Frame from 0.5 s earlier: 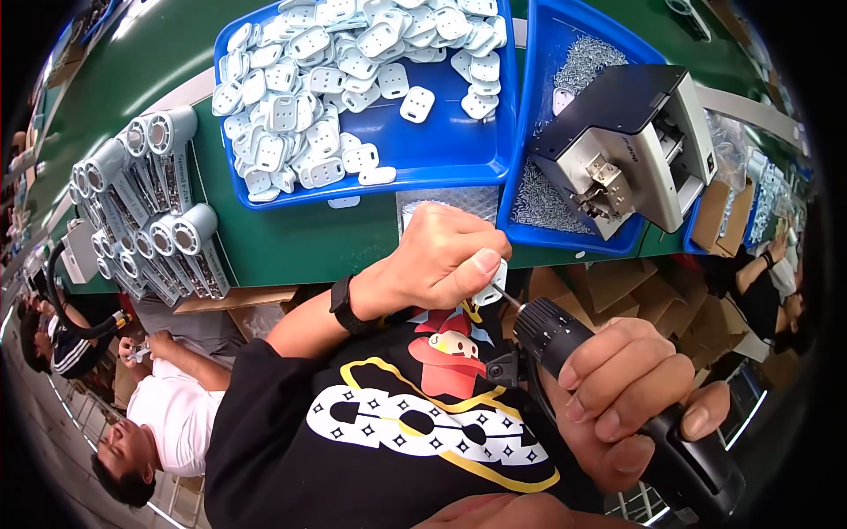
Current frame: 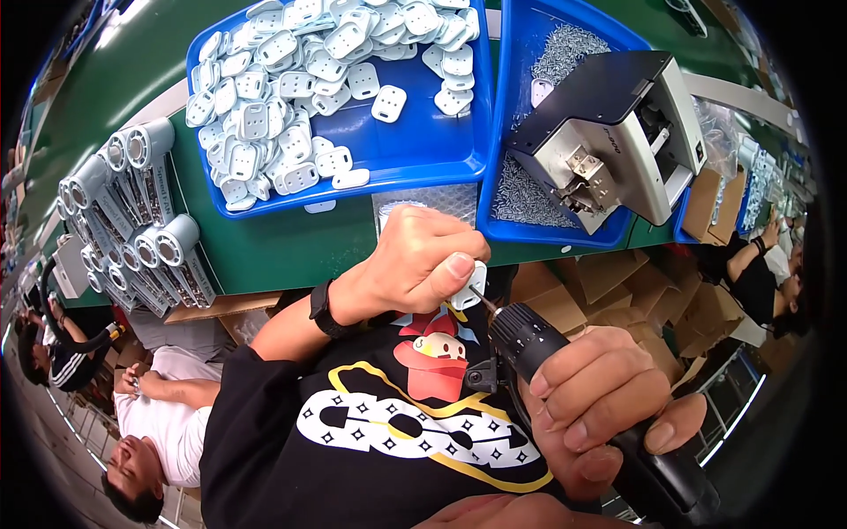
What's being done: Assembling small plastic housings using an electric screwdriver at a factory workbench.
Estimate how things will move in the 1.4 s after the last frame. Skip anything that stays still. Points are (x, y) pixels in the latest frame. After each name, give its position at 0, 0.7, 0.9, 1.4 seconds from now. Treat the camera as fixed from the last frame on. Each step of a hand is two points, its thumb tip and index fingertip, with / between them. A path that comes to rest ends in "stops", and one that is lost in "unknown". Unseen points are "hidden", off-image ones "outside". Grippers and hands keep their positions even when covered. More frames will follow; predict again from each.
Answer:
black electric screwdriver: (602, 403) (615, 398) (611, 387) (637, 338)
right hand: (587, 472)/(662, 428) (653, 470)/(710, 417) (641, 452)/(697, 397) (705, 384)/(728, 325)

